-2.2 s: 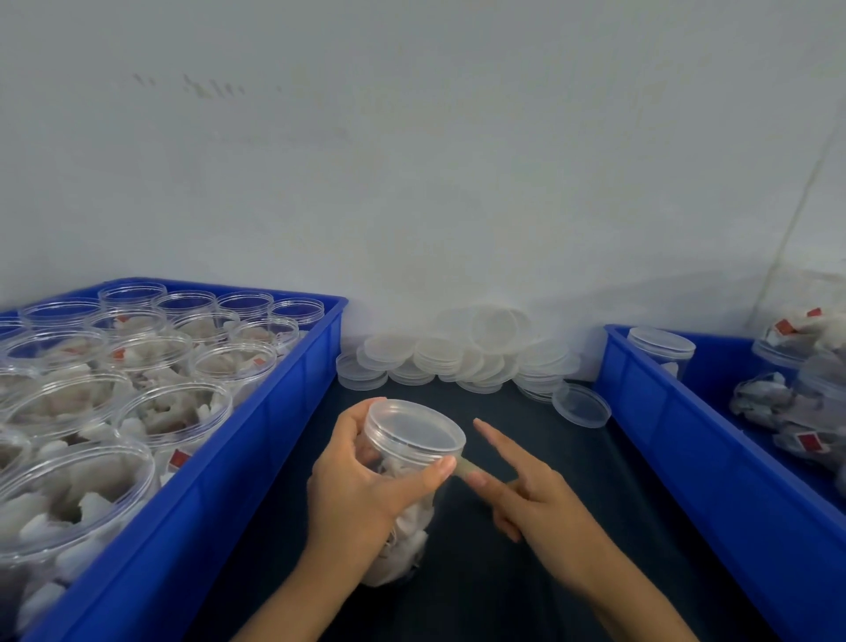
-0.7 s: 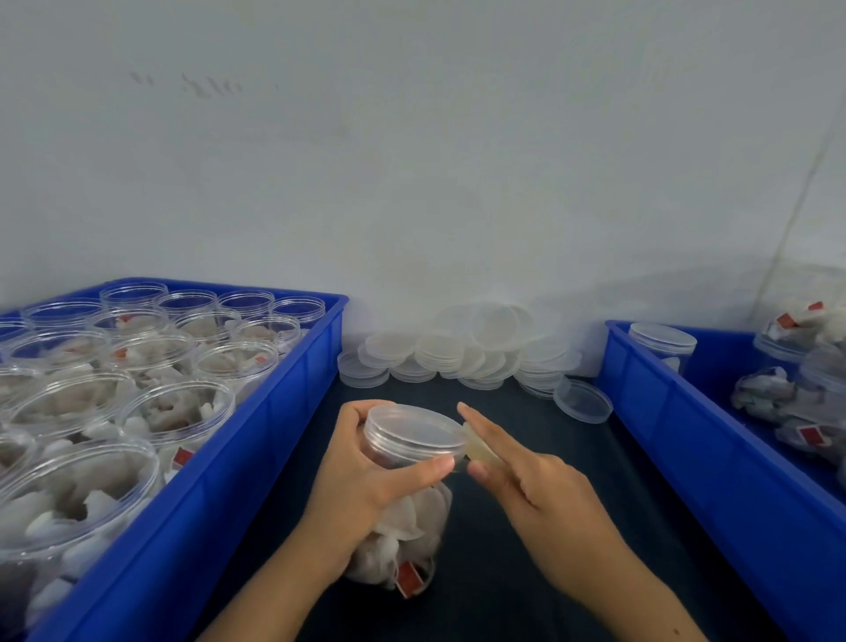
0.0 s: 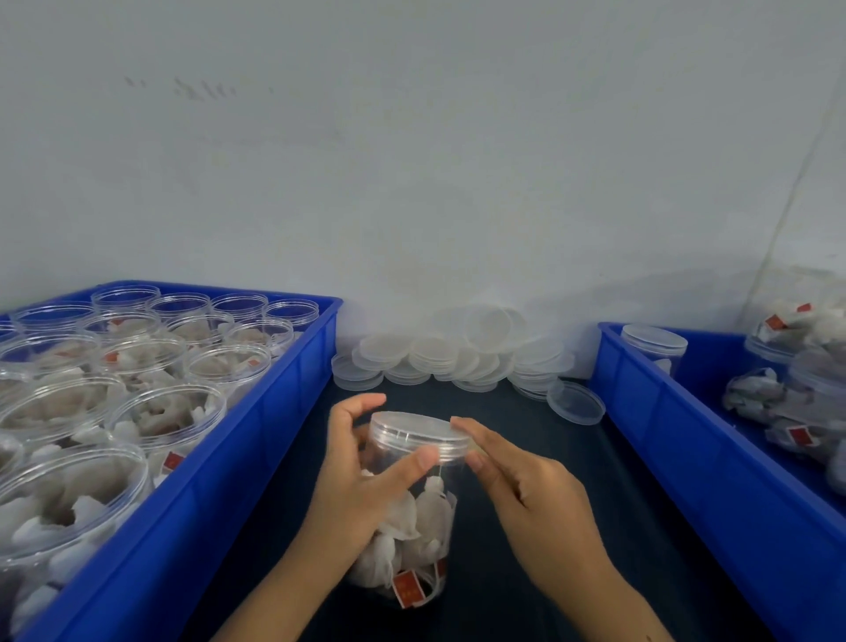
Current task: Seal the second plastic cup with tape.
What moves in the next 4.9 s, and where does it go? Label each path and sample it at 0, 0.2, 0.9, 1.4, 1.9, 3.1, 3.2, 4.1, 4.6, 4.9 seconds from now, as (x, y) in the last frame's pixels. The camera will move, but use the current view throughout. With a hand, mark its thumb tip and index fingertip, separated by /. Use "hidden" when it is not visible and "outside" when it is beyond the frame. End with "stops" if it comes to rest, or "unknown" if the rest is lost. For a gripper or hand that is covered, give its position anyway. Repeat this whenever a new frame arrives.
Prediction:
lidded clear plastic cup of tea bags: (410, 510) (411, 504) (397, 510) (405, 500) (391, 502) (385, 493) (381, 491) (391, 502) (405, 501) (415, 489)
roll of clear tape: hidden hidden (478, 459) (486, 467) (478, 458) (470, 463) (466, 462) (491, 447) stops
left hand: (437, 465)/(394, 397) (451, 450)/(394, 391) (435, 483)/(400, 417) (453, 484)/(398, 387) (437, 471)/(399, 404) (421, 449)/(382, 391) (418, 445)/(382, 393) (424, 471)/(405, 407) (459, 479)/(410, 375) (451, 481)/(421, 384)
right hand: (471, 460)/(443, 410) (463, 461)/(447, 402) (449, 458)/(438, 406) (451, 453)/(448, 406) (447, 460)/(449, 395) (440, 464)/(439, 395) (447, 467)/(435, 396) (453, 451)/(436, 396) (471, 446)/(454, 404) (475, 447)/(475, 411)

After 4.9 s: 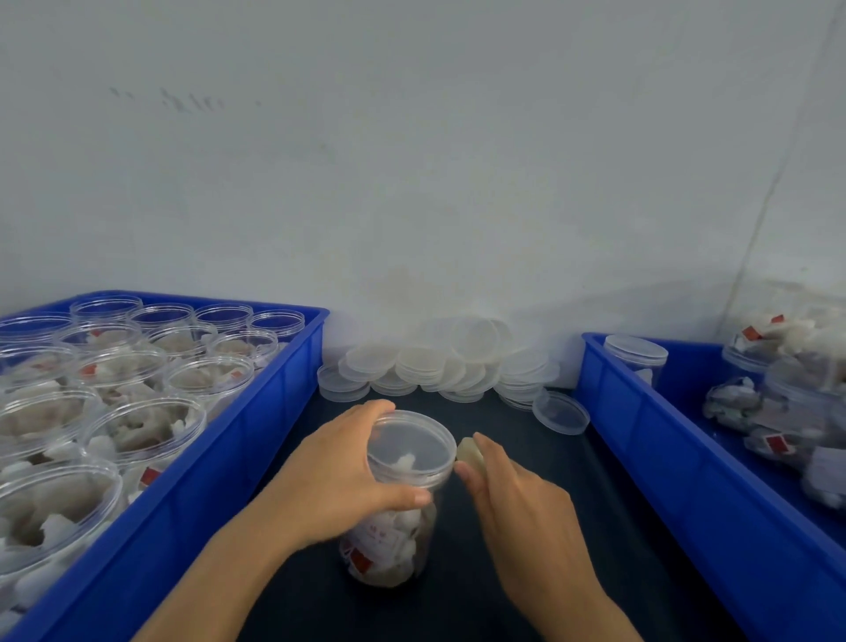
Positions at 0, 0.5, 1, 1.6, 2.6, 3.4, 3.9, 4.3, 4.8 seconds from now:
lidded clear plastic cup of tea bags: (398, 503) (407, 502) (412, 496) (418, 522) (432, 512) (437, 517) (468, 531) (454, 529) (425, 516)
roll of clear tape: (476, 463) (476, 464) (498, 465) (501, 461) (487, 462) (493, 462) (507, 447) (494, 445) (510, 489)
left hand: (434, 494)/(405, 396) (470, 493)/(417, 399) (457, 488)/(410, 413) (486, 484)/(423, 424) (487, 498)/(421, 417) (510, 539)/(455, 439) (521, 524)/(463, 433) (501, 513)/(444, 431) (468, 484)/(410, 421)
right hand: (458, 460)/(459, 423) (445, 466)/(474, 407) (465, 463)/(473, 485) (485, 455)/(497, 494) (486, 465)/(482, 489) (486, 459)/(481, 485) (484, 468)/(491, 476) (486, 453)/(488, 479) (464, 492)/(469, 503)

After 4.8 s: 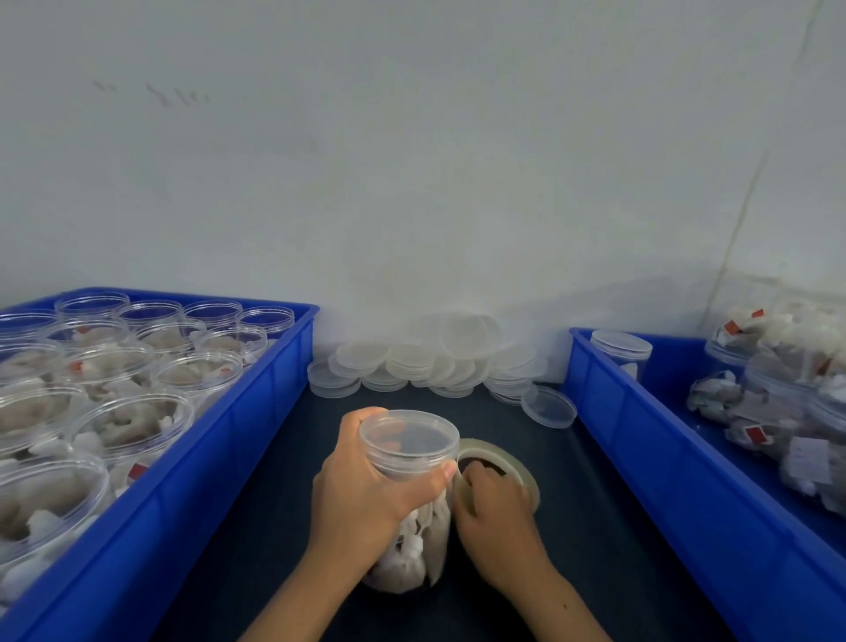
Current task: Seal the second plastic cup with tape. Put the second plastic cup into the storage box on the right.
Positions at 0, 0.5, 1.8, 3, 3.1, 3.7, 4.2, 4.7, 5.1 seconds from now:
lidded clear plastic cup of tea bags: (408, 503) (424, 508) (716, 320) (652, 384) stops
clear plastic cup of tea bags: (42, 539) (42, 539) (42, 539) (42, 539) (42, 539) (42, 539) (42, 539) outside (171, 362)
left hand: (454, 474)/(398, 414) (443, 466)/(402, 418) (741, 300)/(662, 257) (644, 383)/(629, 358) (629, 379)/(616, 367) (344, 407)/(339, 417) outside/(12, 493) outside (198, 378)/(180, 347)
right hand: (452, 484)/(457, 494) (436, 457)/(433, 399) (684, 329)/(727, 226) (629, 389)/(682, 357) (638, 363)/(668, 335) (356, 429)/(325, 429) (45, 488)/(7, 489) (59, 481)/(18, 507) (236, 329)/(213, 334)

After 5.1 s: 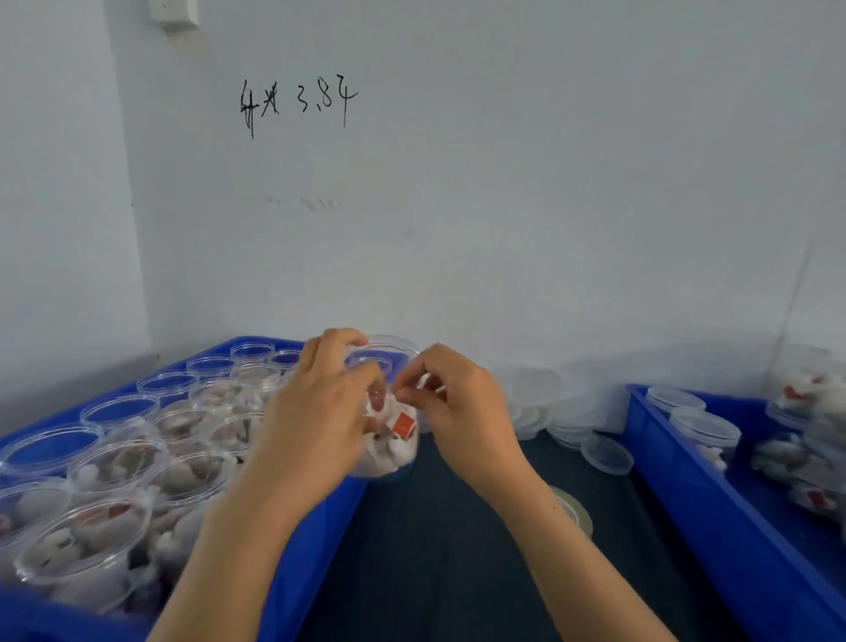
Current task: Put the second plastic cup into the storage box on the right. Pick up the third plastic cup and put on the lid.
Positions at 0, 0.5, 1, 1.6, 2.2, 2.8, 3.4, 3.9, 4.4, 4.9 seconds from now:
clear plastic cup of tea bags: (382, 410) (489, 484) (493, 483) (489, 487) (497, 482) (509, 492) (511, 499) (502, 501) (505, 507) (503, 500)
clear round plastic lid: (607, 455) (607, 455) (607, 455) (596, 456) (562, 476) (559, 490) stops
left hand: (380, 417)/(376, 401) (523, 513)/(463, 449) (517, 508)/(476, 449) (514, 505)/(471, 440) (524, 516)/(485, 442) (533, 539)/(513, 455) (539, 549)/(491, 443) (503, 488)/(488, 455) (489, 470)/(512, 501) (488, 474)/(502, 481)
right hand: (403, 391)/(399, 396) (505, 476)/(498, 477) (564, 439)/(561, 428) (597, 465)/(598, 466) (573, 480)/(568, 461) (567, 472)/(549, 467) (541, 485)/(555, 441) (547, 480)/(556, 442) (539, 491)/(541, 444) (543, 486)/(546, 440)

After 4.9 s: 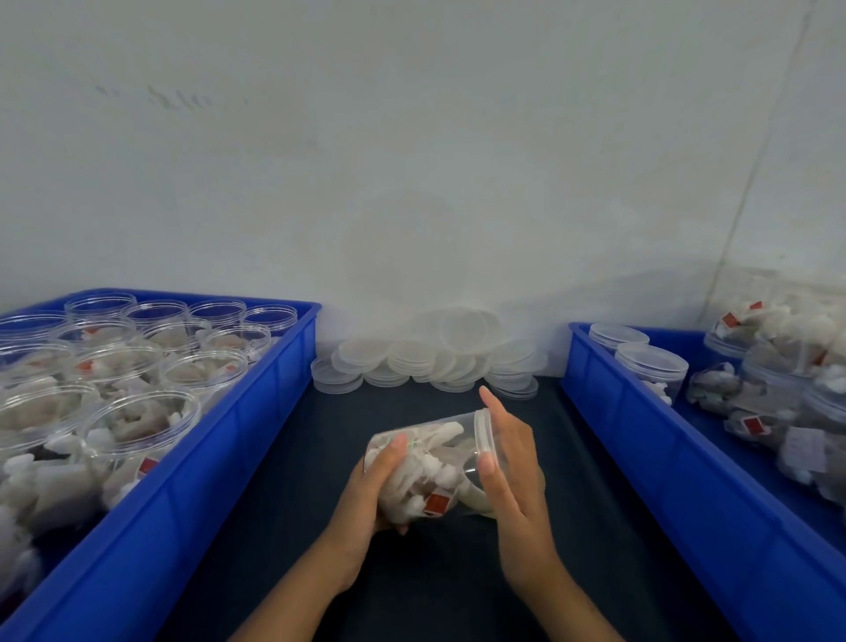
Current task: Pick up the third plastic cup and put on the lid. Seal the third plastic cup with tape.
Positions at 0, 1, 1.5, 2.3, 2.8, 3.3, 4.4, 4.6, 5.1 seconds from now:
roll of clear tape: (478, 490) hidden hidden (492, 473) (490, 454) (493, 473) (489, 479) stops
clear plastic cup of tea bags: (431, 466) (451, 468) (444, 466) (365, 440) stops
clear round plastic lid: (489, 453) (493, 458) (481, 454) (362, 397) stops
left hand: (407, 439)/(428, 444) (472, 528)/(443, 419) (464, 509)/(431, 423) (405, 459)/(342, 421) (458, 485)/(469, 447) (471, 495)/(471, 463) (453, 485)/(457, 484) (451, 483)/(455, 474) (451, 484)/(456, 474)
right hand: (476, 449)/(480, 389) (473, 445)/(477, 400) (462, 439)/(462, 404) (463, 491)/(469, 494) (502, 445)/(501, 487) (471, 496)/(462, 503) (462, 505)/(453, 511) stops

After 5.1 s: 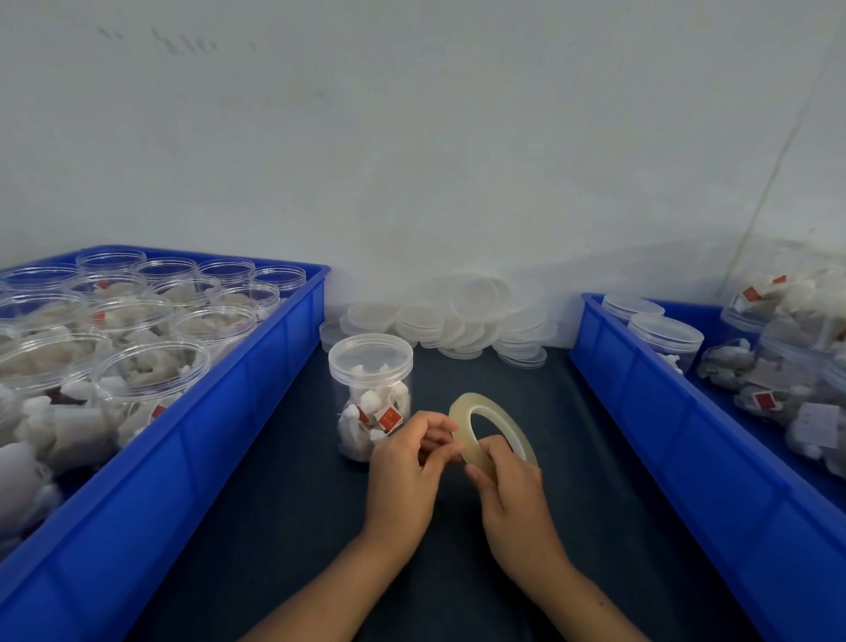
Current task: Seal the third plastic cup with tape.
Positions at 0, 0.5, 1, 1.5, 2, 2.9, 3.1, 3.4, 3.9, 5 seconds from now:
left hand: (456, 442)/(461, 432) (455, 443)/(463, 434) (454, 444)/(460, 440) (454, 442)/(459, 435) (455, 450)/(460, 451) (460, 442)/(462, 442) (465, 445)/(467, 428) (454, 437)/(462, 434) (441, 437)/(451, 441) (455, 438)/(457, 441)
right hand: (466, 462)/(462, 471) (465, 465)/(462, 475) (465, 464)/(459, 474) (464, 462)/(457, 474) (467, 466)/(459, 479) (470, 461)/(460, 468) (470, 456)/(461, 465) (463, 464)/(452, 468) (461, 464)/(448, 467) (473, 457)/(470, 412)

